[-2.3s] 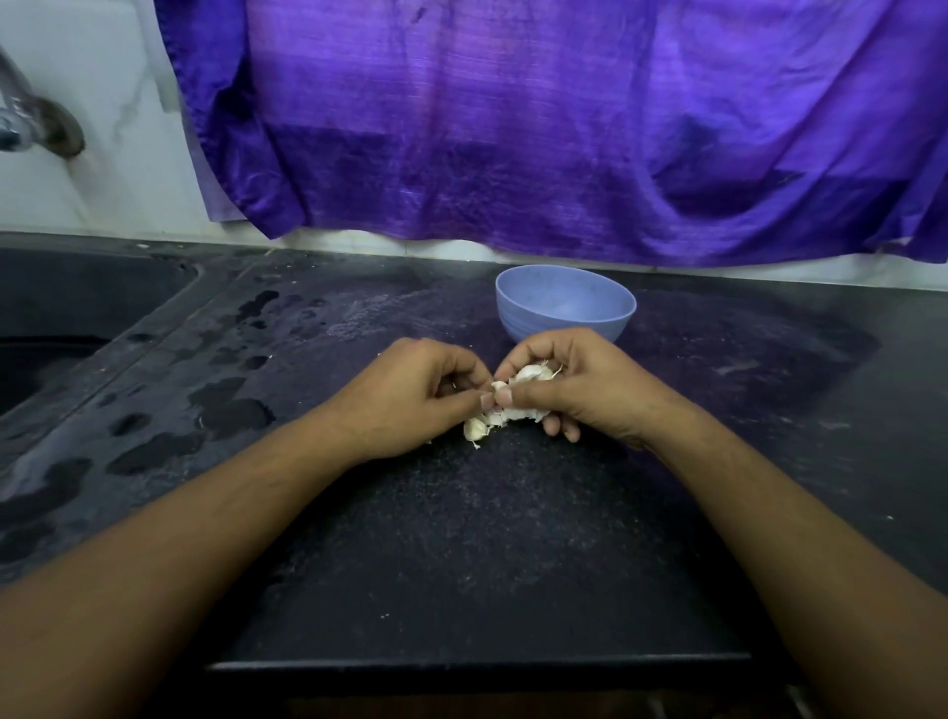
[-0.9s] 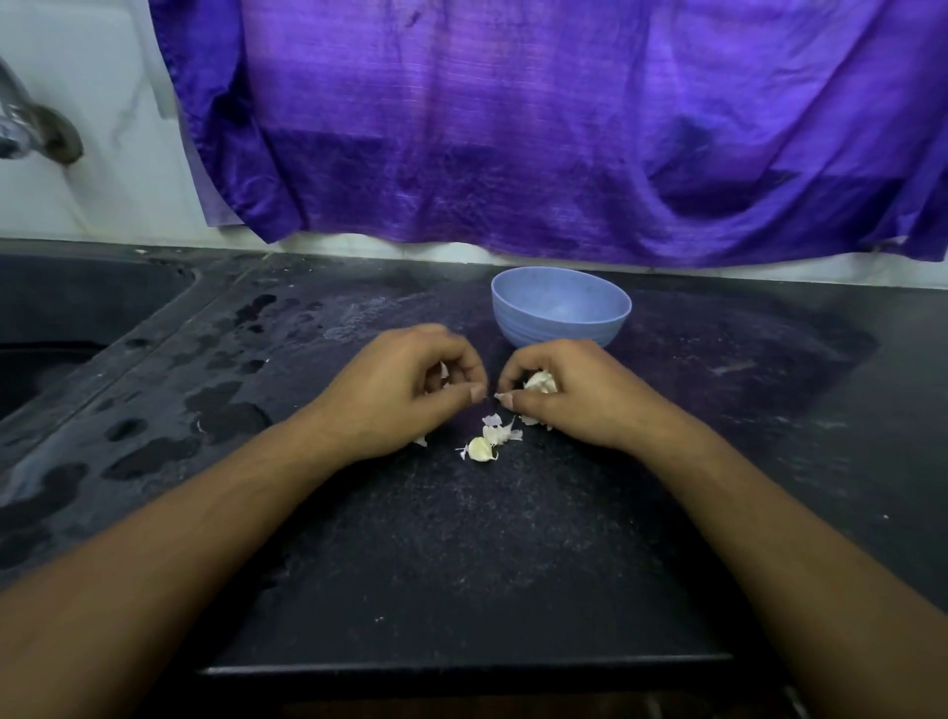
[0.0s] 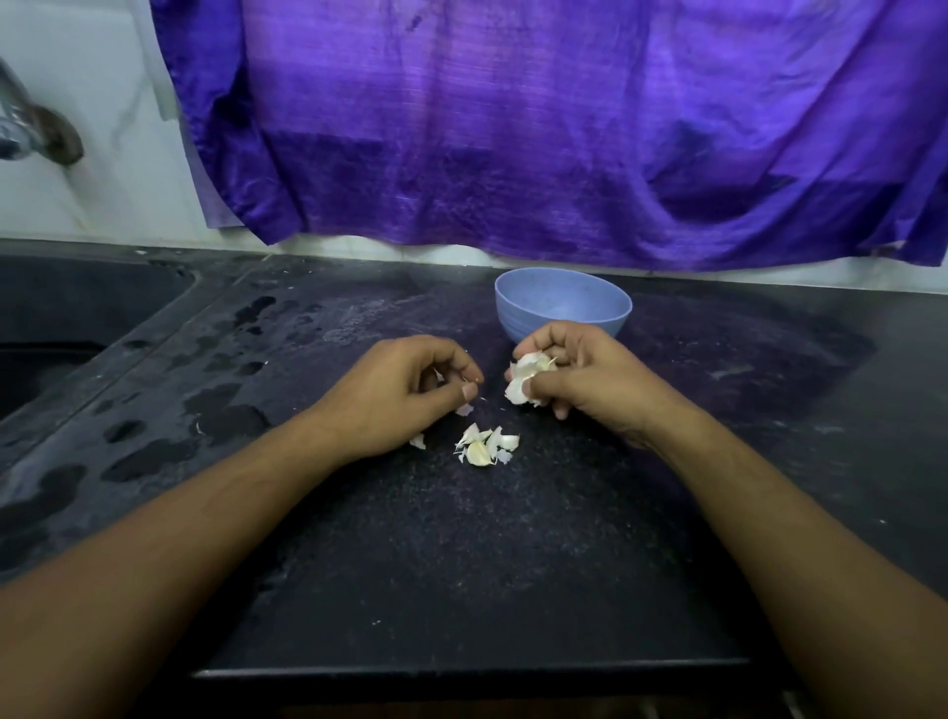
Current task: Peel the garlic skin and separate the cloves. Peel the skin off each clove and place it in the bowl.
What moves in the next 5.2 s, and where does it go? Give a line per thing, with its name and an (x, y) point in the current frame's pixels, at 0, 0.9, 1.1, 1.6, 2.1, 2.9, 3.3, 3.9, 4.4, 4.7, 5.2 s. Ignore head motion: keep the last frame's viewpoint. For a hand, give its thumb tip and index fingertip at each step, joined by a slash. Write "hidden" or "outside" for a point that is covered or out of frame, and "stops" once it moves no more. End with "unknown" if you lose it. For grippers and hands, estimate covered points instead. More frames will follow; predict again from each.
garlic bulb: (529, 377) (511, 374) (493, 379) (486, 373) (476, 360) (472, 351) (489, 367) (492, 347) stops
small garlic clove: hidden hidden hidden hidden hidden (513, 396) (504, 417) stops
left hand: (470, 386)/(479, 384) (510, 352)/(503, 341) (500, 383)/(487, 367) (483, 367)/(486, 362) (478, 360)/(477, 346) (470, 352)/(470, 339) (498, 376)/(494, 351) (498, 335)/(472, 364) (494, 308)/(483, 341) (498, 313)/(482, 355) (489, 299)/(479, 350)
right hand: (527, 390)/(517, 361) (504, 379)/(514, 358) (488, 388)/(494, 366) (498, 382)/(496, 362) (502, 377)/(504, 361) (517, 395)/(507, 376) (494, 365)/(501, 342) (504, 337)/(504, 346) (496, 333)/(489, 356) (491, 345)/(484, 362) (492, 341)/(482, 350)

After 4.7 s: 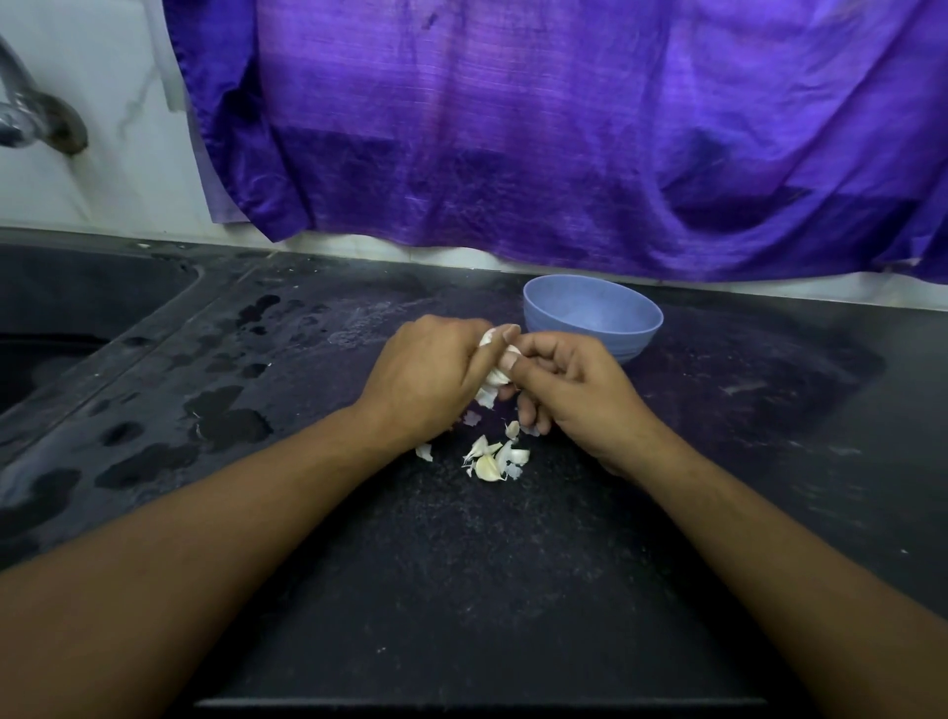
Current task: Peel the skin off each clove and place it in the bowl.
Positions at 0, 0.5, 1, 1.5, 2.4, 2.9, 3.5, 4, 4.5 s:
left hand: (512, 323)/(492, 364) (502, 307)/(490, 359) (501, 310)/(496, 362) (513, 321)/(492, 377) (479, 314)/(470, 363) (443, 362)/(440, 343) (458, 320)/(416, 350) (455, 354)/(430, 350) (514, 373)/(502, 379)
right hand: (502, 355)/(495, 372) (505, 351)/(493, 360) (505, 350)/(491, 361) (505, 352)/(493, 365) (517, 343)/(509, 347) (515, 359)/(512, 359) (511, 368)/(512, 362) (515, 367)/(515, 362) (506, 369)/(501, 367)

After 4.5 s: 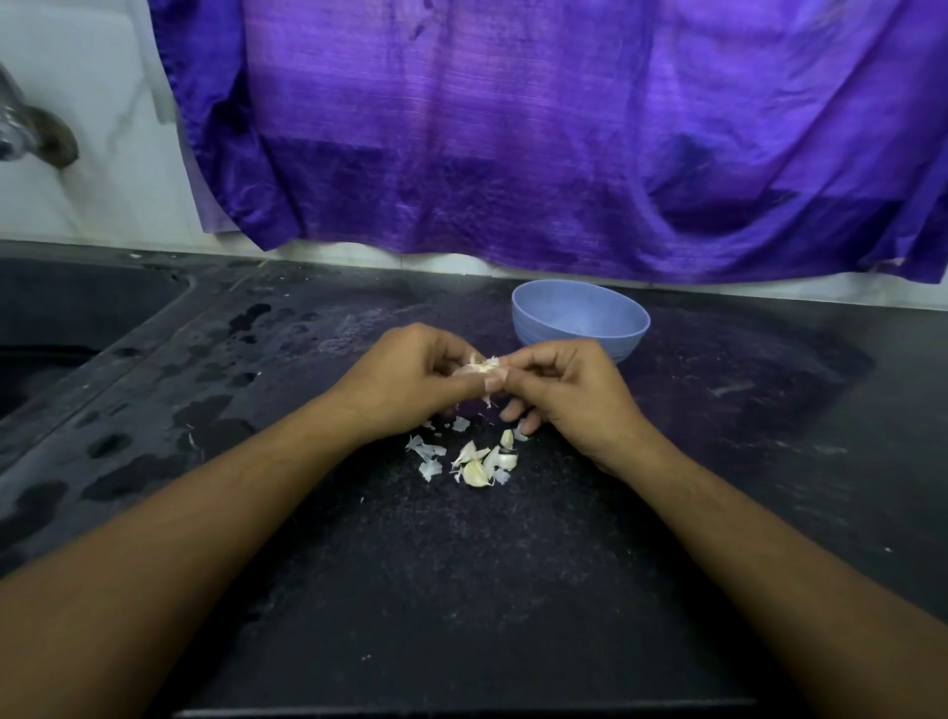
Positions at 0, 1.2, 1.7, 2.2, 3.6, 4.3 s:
garlic bulb: (483, 371) (496, 358) (499, 356) (492, 363) (500, 354) (505, 365)
left hand: (501, 378)/(490, 384) (483, 356)/(475, 348) (486, 341)/(487, 345) (486, 340)/(492, 361) (453, 340)/(465, 349) (494, 361)/(488, 369)
right hand: (494, 374)/(489, 372) (506, 361)/(498, 351) (509, 355)/(505, 347) (496, 364)/(486, 364) (509, 355)/(502, 354) (514, 354)/(503, 354)

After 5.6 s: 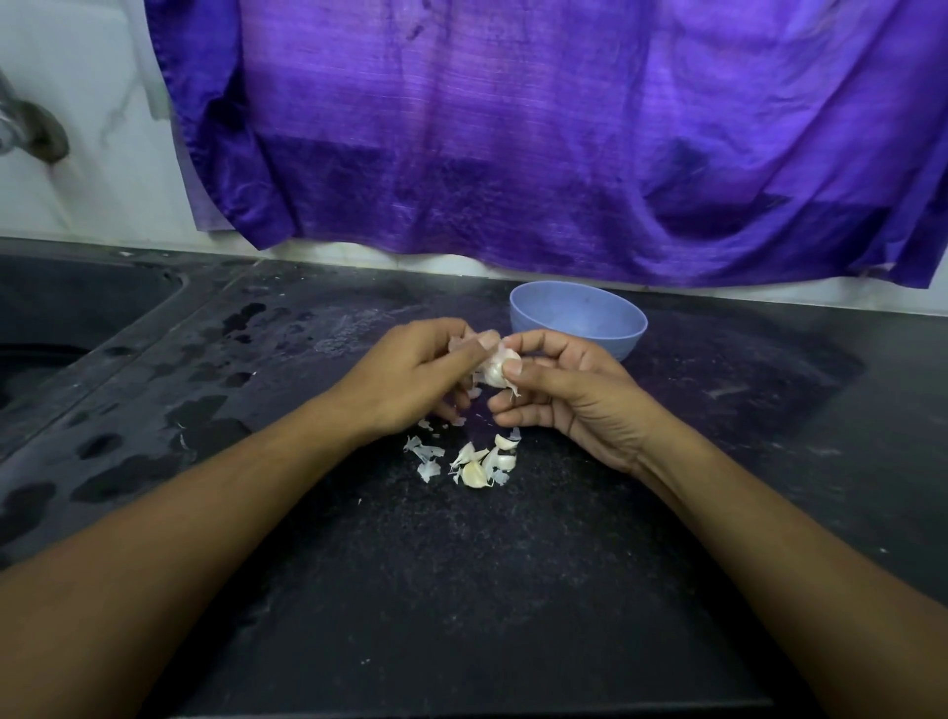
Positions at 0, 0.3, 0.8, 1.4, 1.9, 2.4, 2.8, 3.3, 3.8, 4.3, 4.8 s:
left hand: (490, 342)/(478, 375) (496, 341)/(478, 385) (466, 315)/(456, 355) (453, 340)/(424, 341) (432, 340)/(442, 333) (451, 343)/(423, 358) (454, 358)/(409, 356) (432, 360)/(437, 357) (454, 329)/(447, 351) (460, 349)/(476, 332) (501, 374)/(501, 368)
right hand: (505, 369)/(495, 354) (493, 386)/(487, 364) (502, 371)/(505, 344) (495, 384)/(501, 360) (506, 374)/(499, 352) (505, 372)/(499, 356) (506, 372)/(500, 356) (506, 373)/(500, 357) (505, 373)/(499, 355) (503, 383)/(503, 356) (503, 393)/(505, 368)

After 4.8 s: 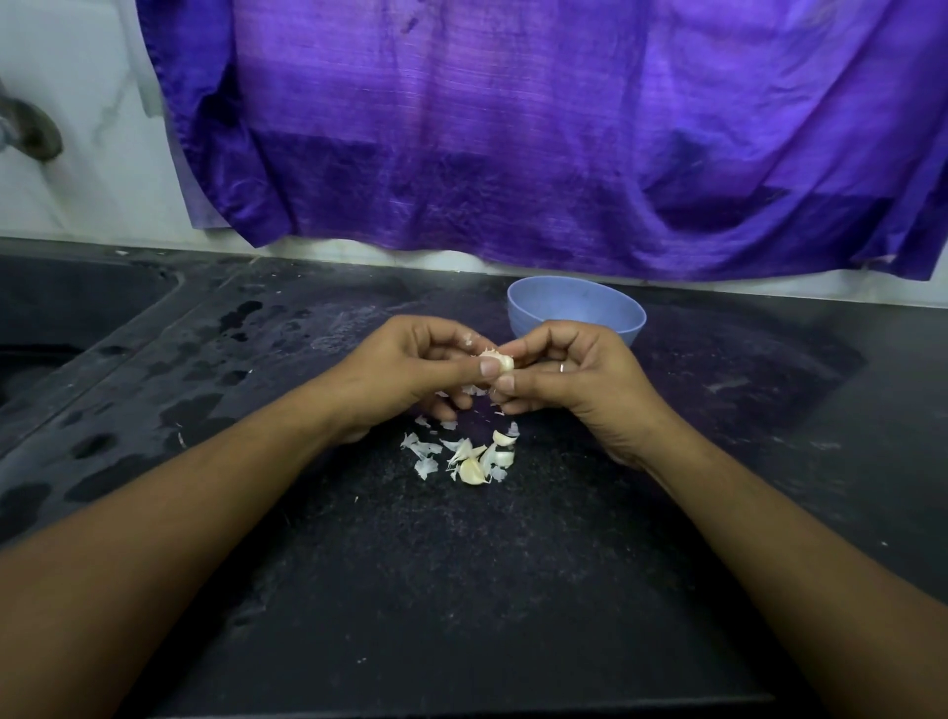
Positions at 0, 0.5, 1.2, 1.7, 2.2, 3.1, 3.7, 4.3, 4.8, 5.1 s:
garlic bulb: (496, 363) (502, 368) (497, 373) (497, 382) (504, 380) (482, 362) (469, 378) (459, 388) (488, 376) (494, 368)
left hand: (498, 370)/(498, 364) (498, 369)/(505, 363) (505, 378)/(499, 372) (500, 383)/(487, 385) (498, 376)/(497, 375) (507, 359)/(501, 376) (502, 378)/(499, 383) (472, 369)/(494, 363) (494, 369)/(525, 349) (496, 374)/(511, 354)
right hand: (500, 389)/(502, 363) (517, 368)/(504, 357) (506, 399)/(508, 366) (508, 395)/(492, 369) (512, 393)/(502, 372) (502, 382)/(501, 365) (519, 369)/(508, 367) (492, 404)/(500, 415) (495, 384)/(501, 367) (503, 377)/(509, 358)

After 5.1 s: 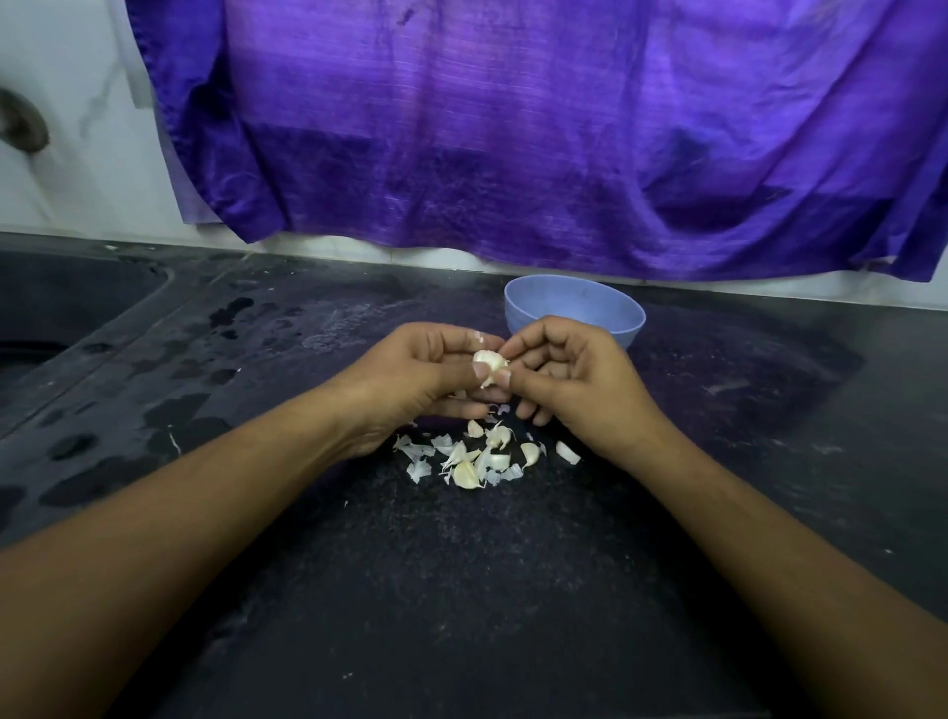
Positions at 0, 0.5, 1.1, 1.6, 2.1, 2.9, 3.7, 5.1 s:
garlic bulb: (490, 368) (498, 346) (499, 348) (505, 361) (507, 369) (503, 375) (500, 389) (510, 384)
left hand: (492, 374)/(507, 354) (495, 349)/(499, 342) (489, 352)/(489, 349) (492, 363)/(490, 356) (499, 382)/(505, 378) (515, 393)/(502, 384) (502, 406)/(497, 379) (511, 395)/(496, 381)
right hand: (499, 378)/(506, 358) (504, 358)/(500, 346) (508, 360)/(502, 342) (500, 374)/(501, 358) (509, 391)/(513, 370) (504, 390)/(510, 375) (506, 393)/(508, 376) (515, 375)/(521, 378)

